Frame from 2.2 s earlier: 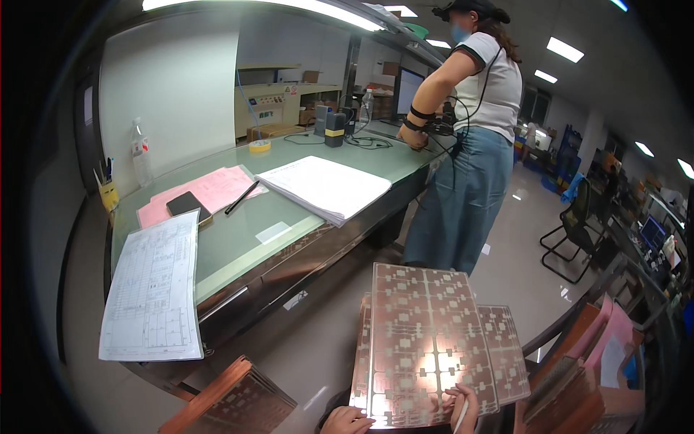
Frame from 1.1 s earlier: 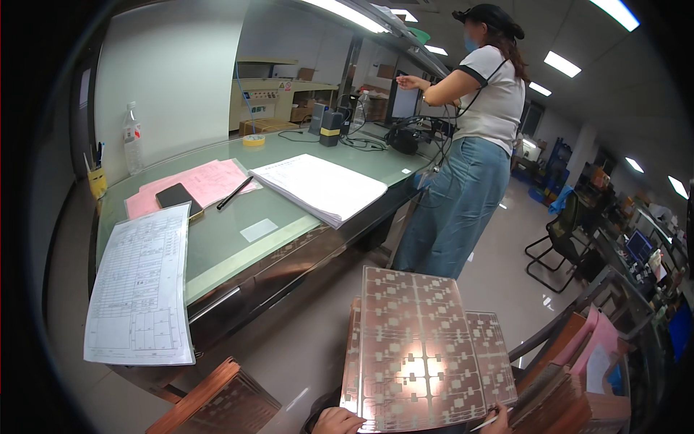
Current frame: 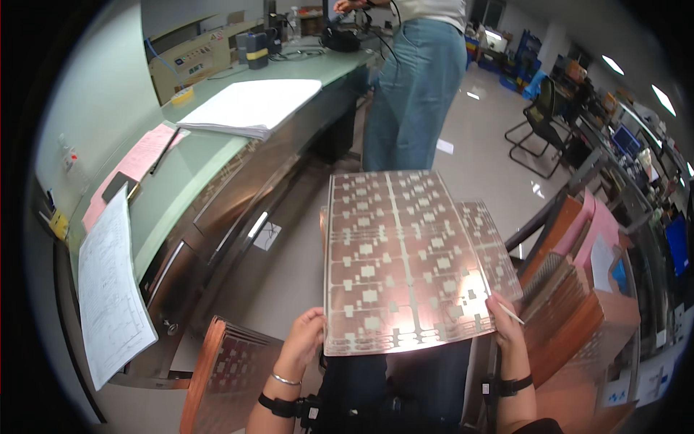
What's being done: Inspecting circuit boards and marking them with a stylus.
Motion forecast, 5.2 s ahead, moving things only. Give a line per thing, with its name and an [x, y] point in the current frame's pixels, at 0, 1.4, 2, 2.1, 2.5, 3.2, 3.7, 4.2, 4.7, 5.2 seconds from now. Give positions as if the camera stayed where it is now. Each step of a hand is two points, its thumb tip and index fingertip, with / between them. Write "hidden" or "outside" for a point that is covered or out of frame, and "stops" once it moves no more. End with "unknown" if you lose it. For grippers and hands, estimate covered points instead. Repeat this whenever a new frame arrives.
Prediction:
copper circuit board panel: [401, 264] [450, 240] [538, 243] [606, 263] [629, 399] [604, 345] [614, 329] stops
copper circuit board panel: [488, 244] [488, 244] [488, 244] [381, 259] [433, 265] [427, 266] [412, 267] [416, 264] [421, 270] [421, 266]
white stylus: [510, 312] [528, 344] [570, 363] [601, 388] hidden [577, 369] [557, 382] [510, 303] [516, 306] [518, 310]
left hand: [326, 316]/[330, 312] [309, 324]/[316, 337] [347, 295]/[353, 284] [357, 285]/[359, 268] [356, 296]/[361, 282] [332, 319]/[335, 306] [322, 316]/[317, 305] [327, 315]/[324, 323] [330, 329]/[339, 334] [318, 323]/[334, 317]
right hand: [490, 298]/[481, 296] [511, 317]/[498, 321] [564, 336]/[562, 318] [604, 361]/[605, 350] unknown

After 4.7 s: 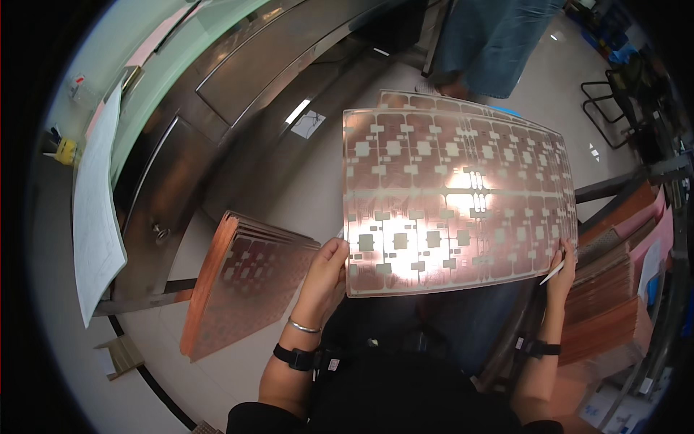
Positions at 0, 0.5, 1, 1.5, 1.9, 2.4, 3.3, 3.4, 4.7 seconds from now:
copper circuit board panel: [464, 195] [458, 192] [451, 192] [453, 192] [478, 192] [481, 212] [494, 211] [490, 209] [490, 205]
white stylus: [553, 272] [554, 278] [435, 327] [520, 303] [580, 250] [609, 296] [608, 306] [607, 307] [600, 301]
left hand: [347, 243]/[357, 250] [336, 234]/[356, 229] [324, 233]/[349, 235] [337, 225]/[355, 223] [333, 233]/[349, 237] [305, 215]/[316, 224] [302, 215]/[308, 231] [302, 215]/[310, 231] [319, 186]/[322, 190]
right hand: [559, 253]/[564, 240] [560, 258]/[563, 245] [428, 304]/[414, 285] [519, 262]/[516, 248] [582, 235]/[587, 225] [603, 261]/[600, 249] [604, 270]/[599, 258] [602, 273]/[597, 262] [603, 273]/[595, 271]

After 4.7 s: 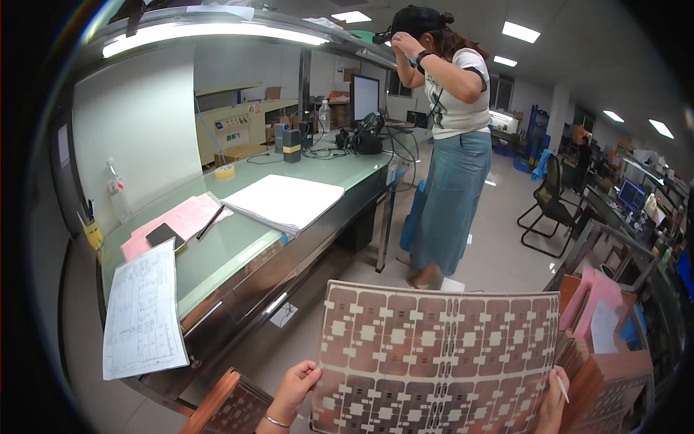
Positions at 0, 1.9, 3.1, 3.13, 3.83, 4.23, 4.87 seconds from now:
copper circuit board panel: [442, 367] [471, 369] [451, 363] [450, 363] [453, 342] [446, 317] [474, 325]
white stylus: [562, 387] [583, 371] [566, 391] [566, 391] [549, 419] [560, 409] [545, 397]
left hand: [318, 370]/[320, 372] [336, 362]/[349, 359] [300, 368]/[307, 360] [300, 368]/[307, 360] [284, 338]/[328, 329] [366, 376]/[371, 356] [322, 366]/[361, 360]
right hand: [556, 369]/[549, 372] [568, 344]/[559, 337] [558, 378]/[556, 360] [557, 378]/[555, 360] [539, 396]/[532, 385] [574, 391]/[562, 372] [535, 373]/[528, 360]

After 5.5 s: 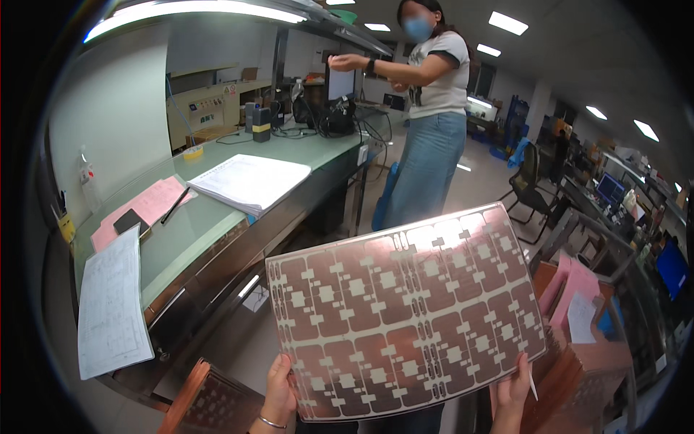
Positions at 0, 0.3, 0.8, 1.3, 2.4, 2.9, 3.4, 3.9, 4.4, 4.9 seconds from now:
copper circuit board panel: [407, 320] [405, 324] [413, 332] [401, 326] [391, 336] [435, 322] [606, 402] outside [597, 411] [580, 397]
copper circuit board panel: [335, 387] [335, 387] [335, 387] [335, 387] [335, 387] [335, 387] [389, 342] stops
white stylus: [531, 383] [523, 388] [514, 391] [513, 394] [529, 386] [496, 429] hidden outside [513, 419] [478, 393]
left hand: [285, 354]/[296, 351] [274, 354]/[284, 349] [268, 357]/[284, 351] [270, 360]/[280, 353] [285, 357]/[295, 348] [330, 359]/[340, 350] [348, 367]/[357, 365] [302, 362]/[310, 360] [297, 366]/[303, 363] [280, 373]/[285, 367]
right hand: [525, 355]/[524, 341] [512, 365]/[516, 349] [503, 367]/[500, 351] [501, 371]/[500, 355] [516, 364]/[514, 356] [498, 394]/[500, 369] unknown

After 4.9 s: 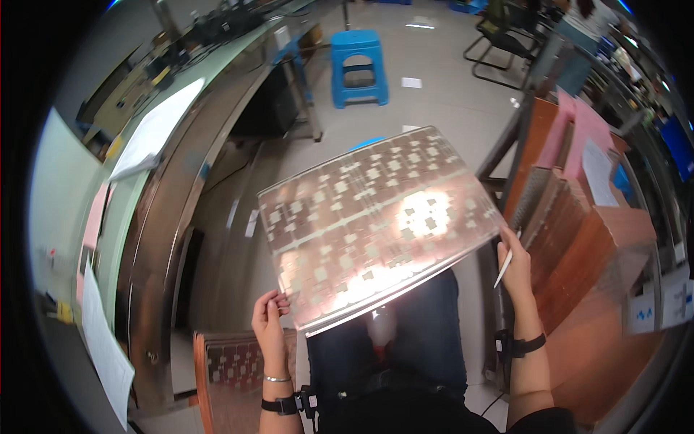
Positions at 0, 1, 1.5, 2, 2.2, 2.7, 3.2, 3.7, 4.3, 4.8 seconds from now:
copper circuit board panel: [374, 222] [359, 263] [352, 264] [360, 263] [369, 262] [386, 248] [379, 243] [374, 252] [373, 168] [357, 201]
white stylus: [504, 266] [530, 268] [525, 263] [523, 265] [542, 268] [564, 277] [565, 283] [556, 284] [505, 304] [540, 294]
left hand: [273, 300]/[277, 290] [263, 311]/[279, 312] [257, 313]/[277, 309] [260, 314]/[273, 311] [264, 311]/[277, 312] [258, 311]/[270, 312] [253, 316]/[264, 312] [249, 313]/[263, 317] [339, 284]/[336, 250] [278, 283]/[279, 261]
right hand: [504, 245]/[506, 225] [521, 252]/[520, 242] [511, 253]/[509, 242] [510, 253]/[509, 242] [523, 254]/[519, 240] [542, 250]/[534, 231] [544, 257]/[535, 238] [536, 259]/[528, 247] [502, 274]/[489, 255] [518, 269]/[508, 257]

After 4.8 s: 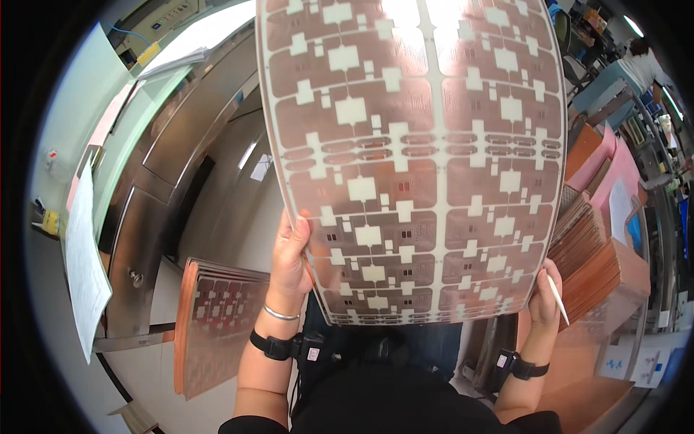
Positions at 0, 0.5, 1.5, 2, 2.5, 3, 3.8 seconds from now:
copper circuit board panel: [418, 152] [412, 168] [418, 178] [412, 204] [419, 199] [416, 201] [427, 190]
white stylus: [557, 299] [560, 294] [588, 286] [570, 278] [574, 275] [575, 277] [583, 258]
left hand: [302, 220]/[308, 196] [287, 214]/[297, 194] [296, 233]/[307, 221] [252, 231]/[269, 227] [250, 230]/[265, 228] [250, 237]/[267, 233] [243, 230]/[255, 227]
right hand: [544, 269]/[534, 257] [540, 263]/[528, 247] [587, 249]/[581, 233] [556, 244]/[545, 238] [556, 244]/[545, 248] [554, 253]/[549, 264] [571, 229]/[564, 232]

